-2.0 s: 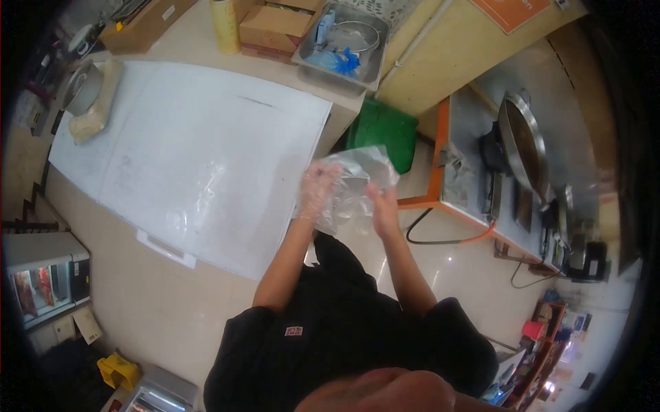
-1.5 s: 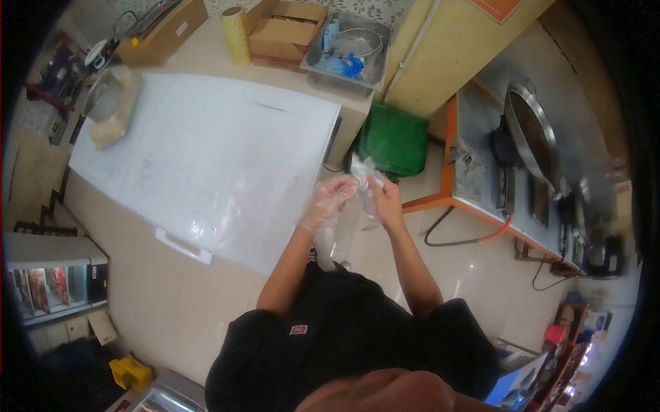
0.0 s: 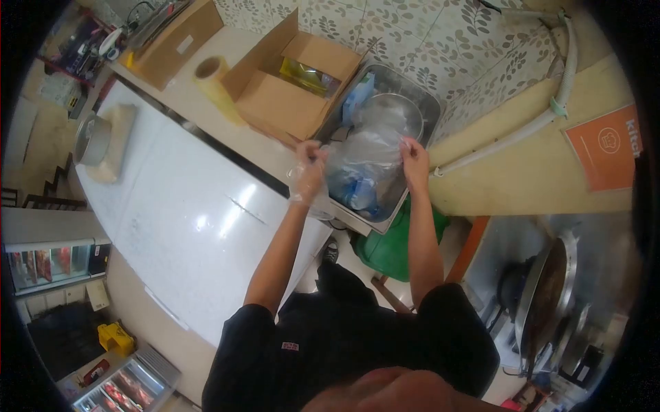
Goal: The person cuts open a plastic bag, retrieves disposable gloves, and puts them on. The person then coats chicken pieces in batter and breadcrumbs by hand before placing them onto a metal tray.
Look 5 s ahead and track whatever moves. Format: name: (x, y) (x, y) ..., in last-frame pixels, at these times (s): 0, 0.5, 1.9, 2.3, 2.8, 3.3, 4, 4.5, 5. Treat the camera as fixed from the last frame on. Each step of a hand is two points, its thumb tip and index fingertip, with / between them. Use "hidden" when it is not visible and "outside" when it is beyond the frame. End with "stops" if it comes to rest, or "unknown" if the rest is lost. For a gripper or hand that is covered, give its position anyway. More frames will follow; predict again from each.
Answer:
clear plastic bag: (366, 154) (383, 150) (353, 167) (353, 167) (353, 167) (353, 167) hidden hidden hidden
clear disposable glove: hidden hidden (389, 151) (352, 250) (319, 331) (364, 411) outside outside hidden
left hand: (326, 149)/(317, 143) (356, 126)/(353, 127) (367, 126)/(361, 115) (349, 236)/(347, 232) (311, 330)/(314, 327) outside outside outside outside
right hand: (403, 142)/(399, 142) (418, 137)/(416, 137) (415, 153)/(415, 152) (372, 239)/(375, 247) (342, 342)/(341, 345) outside outside outside outside

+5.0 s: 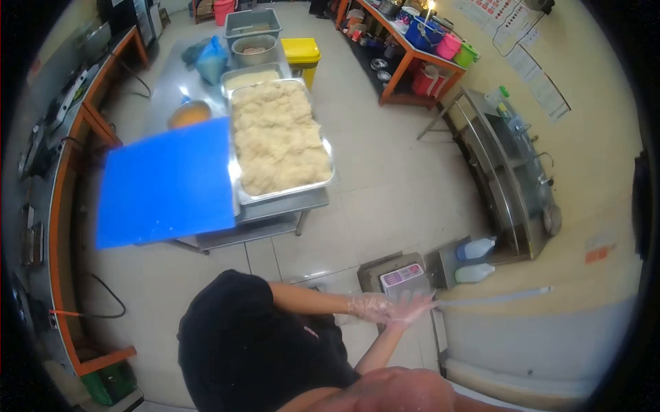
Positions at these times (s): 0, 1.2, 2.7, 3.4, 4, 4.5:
left hand: (390, 323)/(395, 320) (419, 72)/(421, 75) (281, 65)/(280, 67) stops
right hand: (437, 304)/(434, 291) (433, 32)/(421, 23) (254, 50)/(250, 51) (257, 51)/(252, 52) (253, 39)/(251, 39) (272, 45)/(270, 48)

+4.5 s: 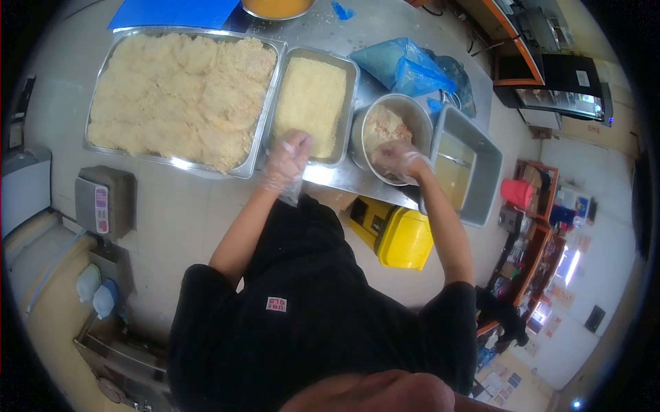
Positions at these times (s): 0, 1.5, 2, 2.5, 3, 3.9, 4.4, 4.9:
chicken piece: (387, 157) (312, 93) (312, 93) (318, 94) (324, 92) (319, 87) (322, 106) (311, 103)
left hand: (310, 140)/(307, 137) (317, 137)/(286, 111) (311, 122)/(291, 98) (331, 106)/(309, 83) (349, 108)/(339, 73) (342, 92)/(341, 68) (347, 109)/(335, 92) (334, 99)/(322, 80)
right hand: (380, 159)/(379, 155) (402, 117)/(401, 107) (400, 121)/(398, 113) (401, 124)/(398, 116) (402, 123)/(398, 116) (401, 126)/(397, 118) stops

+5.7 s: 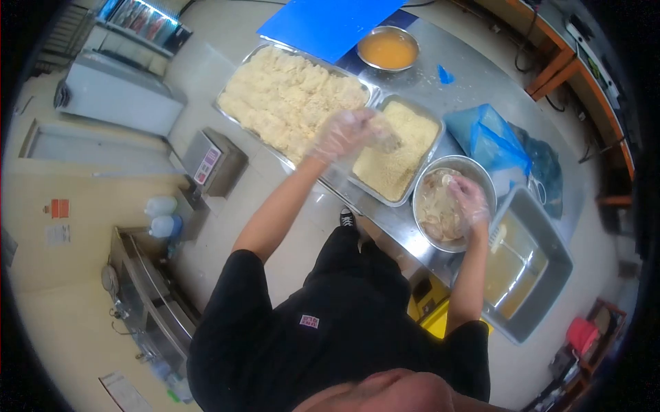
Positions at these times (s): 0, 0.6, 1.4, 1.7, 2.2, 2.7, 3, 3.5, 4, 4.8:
chicken piece: (382, 134) (289, 112) (275, 105) stops
left hand: (378, 131)/(375, 119) (306, 122)/(300, 113) (375, 172)/(378, 169) (377, 174)/(378, 172) (377, 174)/(378, 171) (378, 175)/(380, 172) (378, 176)/(379, 173) (378, 177)/(379, 174) (393, 158)/(386, 137) (401, 179)/(404, 155)
right hand: (450, 184)/(450, 180) (464, 180)/(466, 178) (444, 189)/(448, 182) (449, 192)/(456, 187) (427, 199)/(431, 192) (429, 194)/(441, 189) (431, 196)/(439, 193) (437, 194)/(440, 192) (442, 202)/(448, 190) (454, 193)/(462, 185)

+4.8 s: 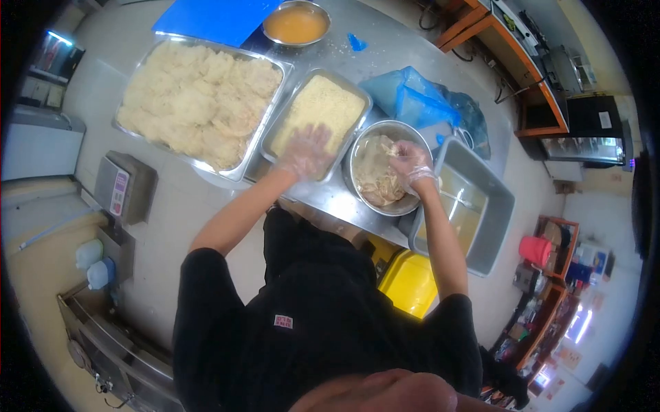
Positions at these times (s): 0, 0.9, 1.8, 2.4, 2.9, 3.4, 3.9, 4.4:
chicken piece: (386, 151) (330, 111) (323, 114) (322, 116) (324, 121) (317, 125) (322, 123) (321, 114)
left hand: (330, 155)/(328, 130) (318, 162)/(288, 127) (319, 142)/(300, 121) (346, 124)/(335, 93) (347, 134)/(347, 121) (324, 143)/(332, 122) (337, 138)/(343, 107) (324, 119)/(326, 105)
right hand: (390, 158)/(395, 149) (343, 124)/(342, 115) (385, 151)/(386, 147) stops

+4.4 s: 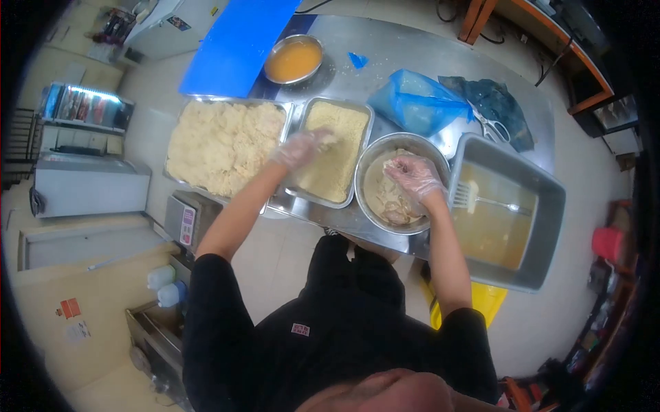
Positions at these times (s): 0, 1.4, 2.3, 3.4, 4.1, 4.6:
chicken piece: (328, 142) (320, 145) (224, 149) (222, 156) stops
left hand: (327, 148)/(330, 133) (330, 150)/(318, 139) (235, 145)/(227, 137) (320, 183)/(319, 174) stops
right hand: (387, 171)/(393, 167) (386, 172)/(391, 171) (392, 171)/(396, 167) (399, 168)/(405, 157) (375, 174)/(380, 171) (375, 186)/(379, 183)

